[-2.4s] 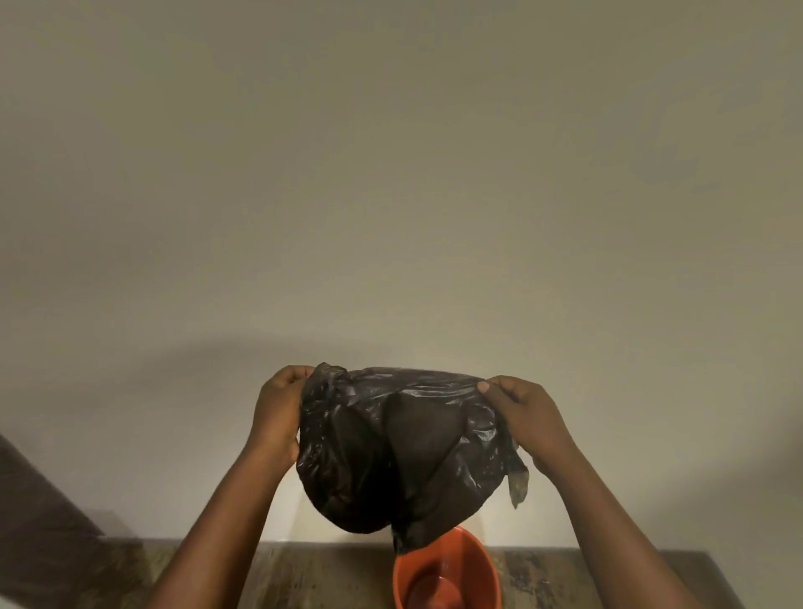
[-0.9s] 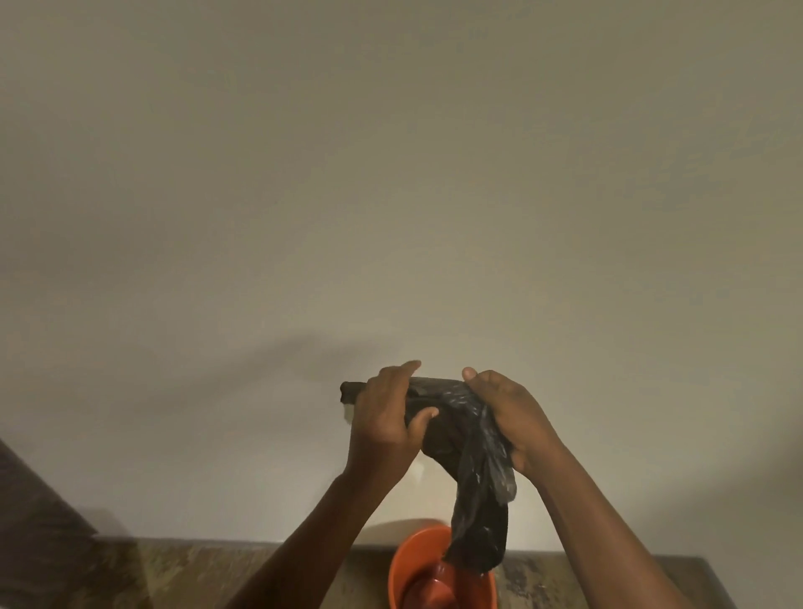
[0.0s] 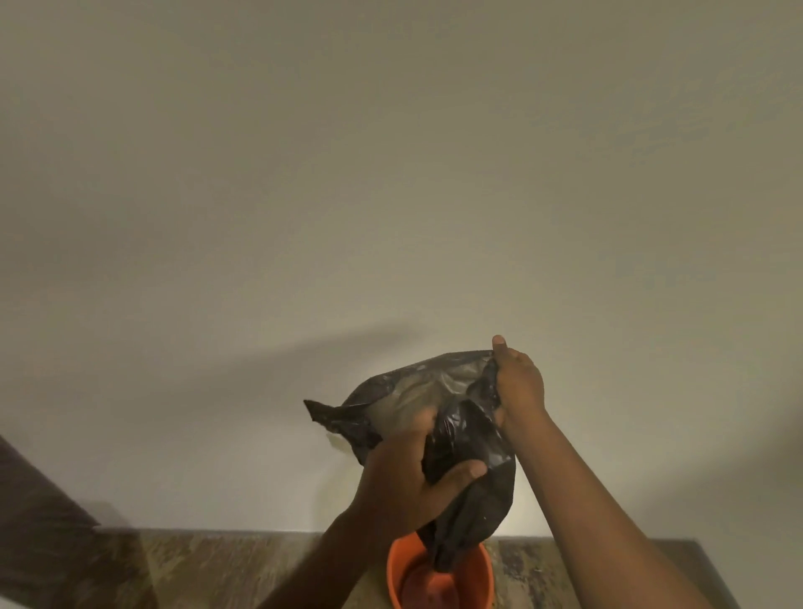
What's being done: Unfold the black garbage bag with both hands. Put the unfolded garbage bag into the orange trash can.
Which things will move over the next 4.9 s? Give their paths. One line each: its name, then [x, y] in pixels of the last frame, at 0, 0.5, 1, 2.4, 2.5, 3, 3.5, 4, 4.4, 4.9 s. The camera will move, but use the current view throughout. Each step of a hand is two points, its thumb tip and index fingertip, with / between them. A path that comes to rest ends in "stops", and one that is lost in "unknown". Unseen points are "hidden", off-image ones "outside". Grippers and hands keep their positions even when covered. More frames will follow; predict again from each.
black garbage bag: [439, 433] [439, 455] [425, 418] [439, 299] [421, 343] [427, 400] [440, 496] [468, 533] [467, 545] [464, 547]
left hand: [483, 460]/[459, 418] [430, 399]/[426, 391] [399, 395]/[364, 356] [339, 313]/[338, 288] [361, 390]/[358, 387] [341, 353]/[355, 355] [347, 473]/[353, 471] [402, 493]/[409, 495] [409, 487]/[417, 514] [413, 493]/[420, 513]
right hand: [499, 338]/[494, 365] [451, 356]/[437, 372] [479, 395]/[462, 368] [520, 319]/[525, 280] [455, 411]/[441, 382] [505, 360]/[492, 340] [502, 450]/[497, 460] [531, 486]/[525, 496] [521, 500]/[513, 513] [510, 516]/[503, 532]

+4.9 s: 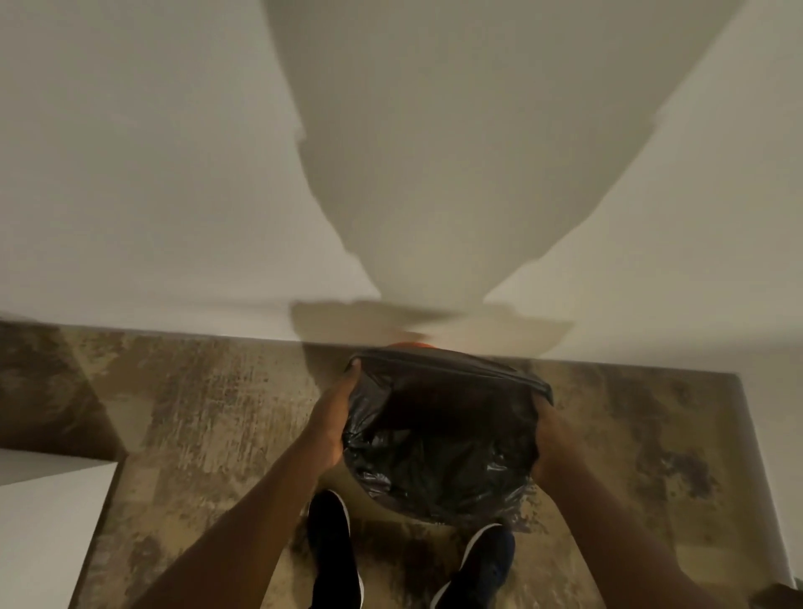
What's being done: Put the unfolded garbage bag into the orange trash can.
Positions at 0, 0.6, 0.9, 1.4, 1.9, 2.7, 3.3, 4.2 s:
black garbage bag: [443, 434] [422, 412] [414, 394] [408, 394] [411, 403] [414, 415] stops
left hand: [363, 360]/[378, 378] [350, 378]/[356, 383] [358, 351]/[356, 368] [357, 380]/[356, 390] [349, 428]/[347, 440] [356, 456]/[356, 461] [338, 450]/[365, 452] [365, 483]/[366, 474]
right hand: [527, 391]/[509, 405] [498, 386]/[488, 393] [479, 359]/[473, 376] [465, 375]/[468, 387] [484, 417]/[487, 409] [464, 466]/[466, 454] [456, 477]/[457, 465] [459, 480]/[463, 468]

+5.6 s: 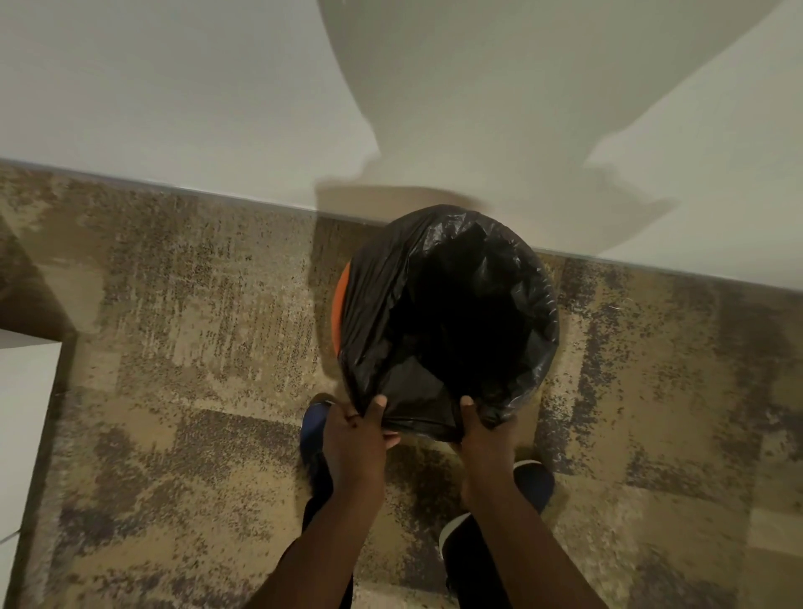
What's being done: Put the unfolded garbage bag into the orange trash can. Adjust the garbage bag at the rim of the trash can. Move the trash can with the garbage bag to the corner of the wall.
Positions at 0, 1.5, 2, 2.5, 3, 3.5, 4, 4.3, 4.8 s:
black garbage bag: [447, 323] [442, 322] [448, 325] [447, 323] [445, 333] [466, 379] hidden hidden hidden
orange trash can: [443, 324] [443, 324] [443, 324] [443, 324] [444, 335] [463, 380] hidden hidden hidden
left hand: [377, 398]/[371, 403] [329, 297]/[336, 299] [361, 248]/[368, 273] [349, 234]/[355, 248] [410, 265]/[383, 243] [364, 270]/[358, 279] unknown
right hand: [467, 396]/[497, 392] [458, 407]/[459, 403] [534, 353]/[531, 355] [553, 327]/[568, 320] [548, 334]/[537, 344] [626, 320]/[608, 328] unknown

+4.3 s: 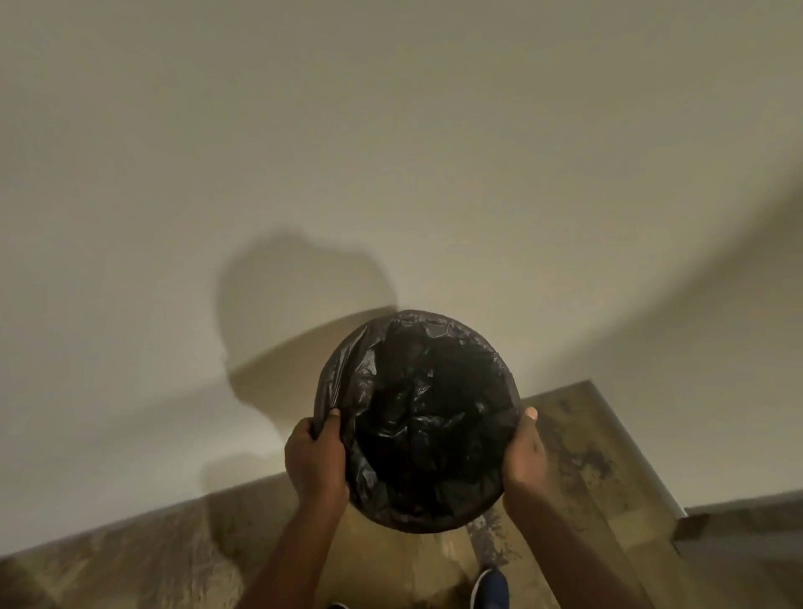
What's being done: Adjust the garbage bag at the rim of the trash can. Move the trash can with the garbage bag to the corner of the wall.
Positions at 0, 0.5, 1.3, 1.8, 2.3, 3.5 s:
black garbage bag: [418, 421] [473, 401] [738, 421] [767, 368] [764, 366] [621, 416]
orange trash can: [418, 423] [473, 404] [737, 423] [761, 371] [757, 369] [616, 419]
left hand: [332, 411]/[337, 426] [367, 385]/[371, 400] [674, 418]/[611, 411] [669, 366]/[674, 370] [697, 354]/[701, 366] [598, 434]/[588, 431]
right hand: [533, 413]/[504, 421] [571, 408]/[550, 428] outside outside outside/[800, 424] [646, 448]/[648, 452]

